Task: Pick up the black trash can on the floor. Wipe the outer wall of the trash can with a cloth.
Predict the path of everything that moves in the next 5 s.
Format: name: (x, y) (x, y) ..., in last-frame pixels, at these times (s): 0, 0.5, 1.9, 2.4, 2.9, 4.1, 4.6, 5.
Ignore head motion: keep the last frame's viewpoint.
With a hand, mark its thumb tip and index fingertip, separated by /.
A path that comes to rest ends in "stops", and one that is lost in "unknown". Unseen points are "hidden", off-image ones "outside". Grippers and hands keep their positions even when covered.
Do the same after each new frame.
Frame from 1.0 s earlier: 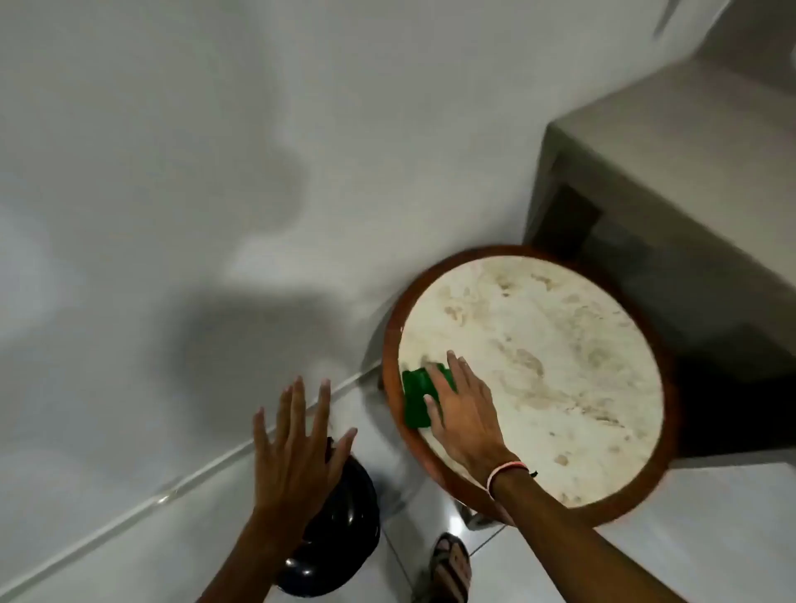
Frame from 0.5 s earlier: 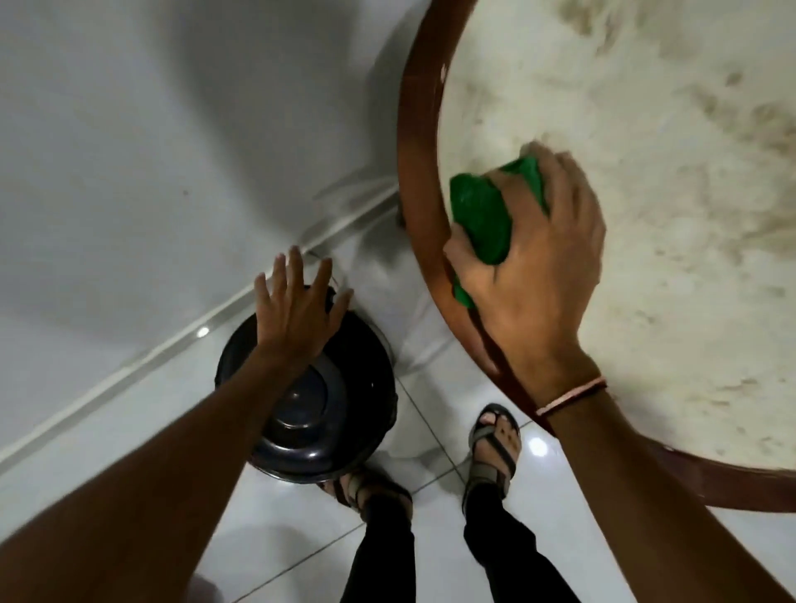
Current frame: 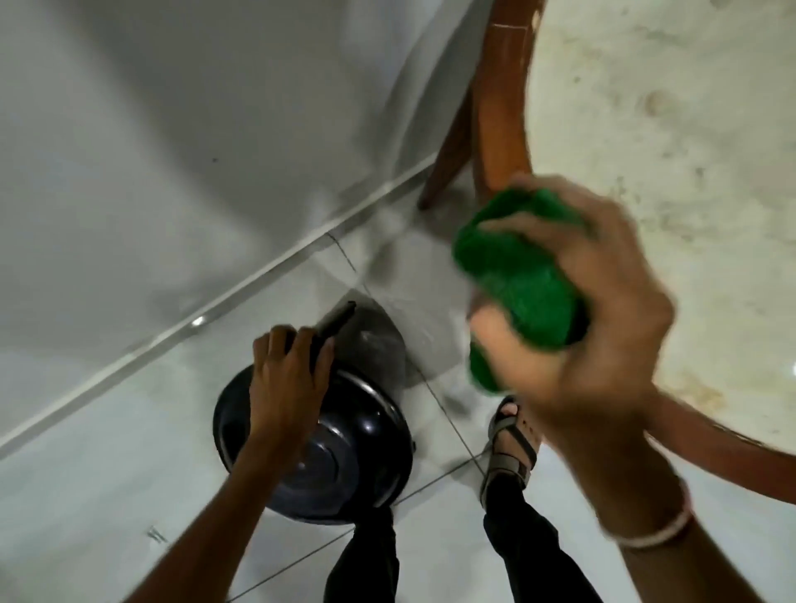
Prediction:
green cloth: (522, 280) (303, 407) (287, 413) (315, 379) (363, 370) (304, 503) (337, 438) (412, 423)
black trash can with lid: (321, 429) (295, 442) (284, 425) (271, 421) (276, 425) (289, 453) (314, 474) (331, 488)
left hand: (327, 344)/(314, 343) (233, 458)/(242, 418) (159, 421)/(173, 390) (160, 595)/(185, 560) (145, 434)/(170, 421) (214, 481)/(179, 452) (331, 509)/(278, 460) (302, 525)/(281, 480)
right hand: (485, 293)/(491, 232) (283, 407)/(285, 377) (275, 422)/(269, 395) (304, 377)/(310, 354) (351, 363)/(360, 356) (282, 528)/(287, 516) (331, 436)/(330, 426) (409, 419)/(410, 412)

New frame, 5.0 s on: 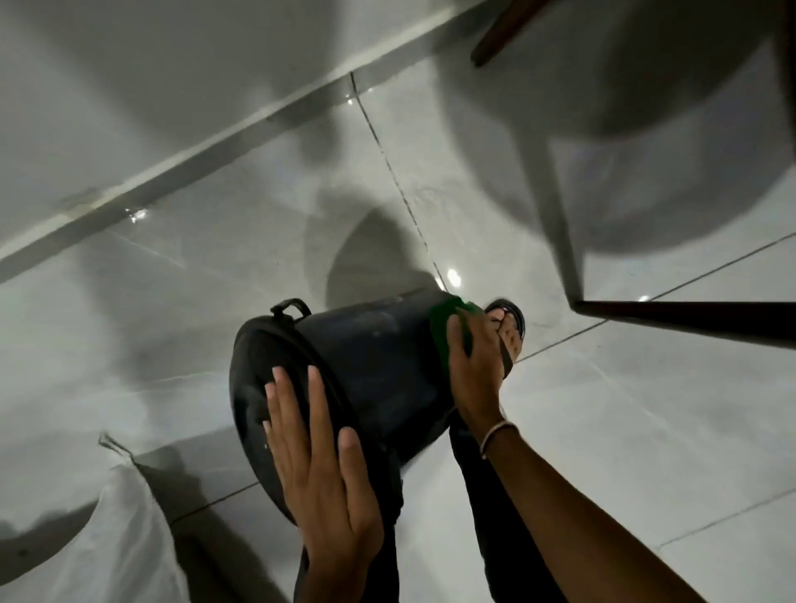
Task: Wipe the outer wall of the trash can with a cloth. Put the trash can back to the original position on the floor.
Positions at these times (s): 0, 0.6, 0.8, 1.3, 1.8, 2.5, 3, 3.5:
green cloth: (453, 326) (431, 317) (371, 403) (380, 361) (388, 368) (510, 371) (502, 158) hidden
black trash can with lid: (358, 392) (365, 397) (360, 416) (363, 433) (367, 428) (373, 409) (324, 261) (343, 213)
left hand: (340, 430)/(305, 375) (301, 372)/(277, 324) (301, 424)/(277, 367) (328, 455)/(306, 396) (334, 464)/(307, 402) (396, 379)/(368, 383) (336, 65)/(296, 106) outside
right hand: (453, 320)/(450, 313) (422, 294)/(423, 297) (346, 423)/(348, 389) (358, 376)/(361, 356) (375, 382)/(372, 355) (511, 357)/(504, 341) (557, 114)/(488, 91) unknown

